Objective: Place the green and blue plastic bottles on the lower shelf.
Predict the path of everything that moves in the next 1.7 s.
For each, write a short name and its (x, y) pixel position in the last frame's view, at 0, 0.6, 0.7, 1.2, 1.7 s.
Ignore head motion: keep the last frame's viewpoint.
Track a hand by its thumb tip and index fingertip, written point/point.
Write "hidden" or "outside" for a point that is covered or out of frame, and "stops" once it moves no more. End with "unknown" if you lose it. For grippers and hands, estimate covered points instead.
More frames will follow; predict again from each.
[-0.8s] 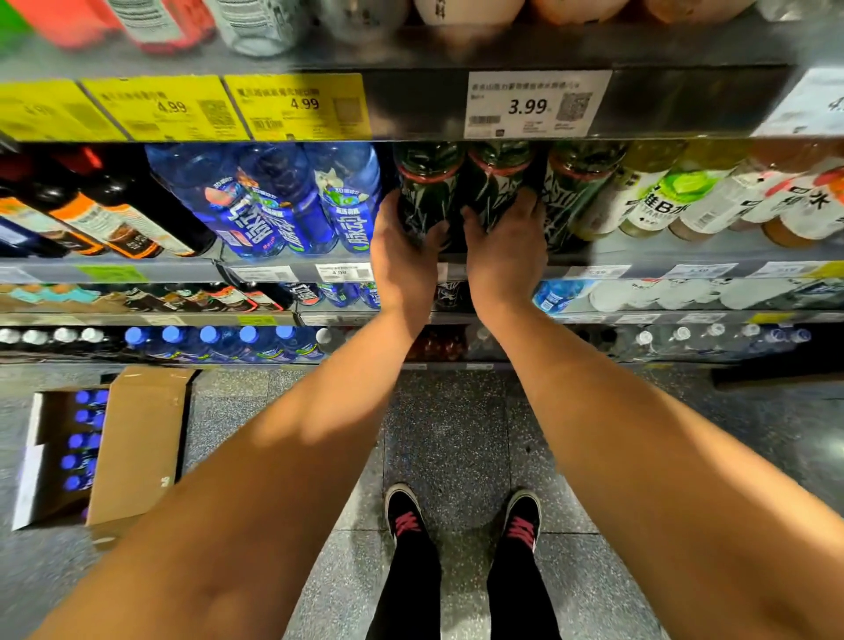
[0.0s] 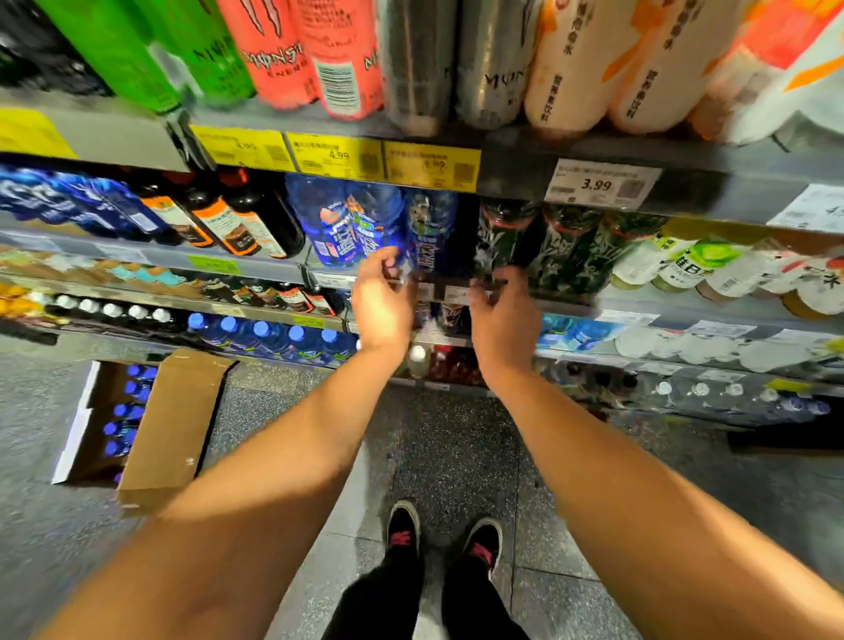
left hand: (411, 277)/(400, 258) (390, 248)/(359, 232) (389, 249)/(362, 234) (373, 251)/(358, 251) (345, 242)/(334, 226)
right hand: (476, 279)/(496, 275) (405, 248)/(465, 229) (406, 246)/(463, 229) (416, 247)/(471, 231) (421, 250)/(465, 235)

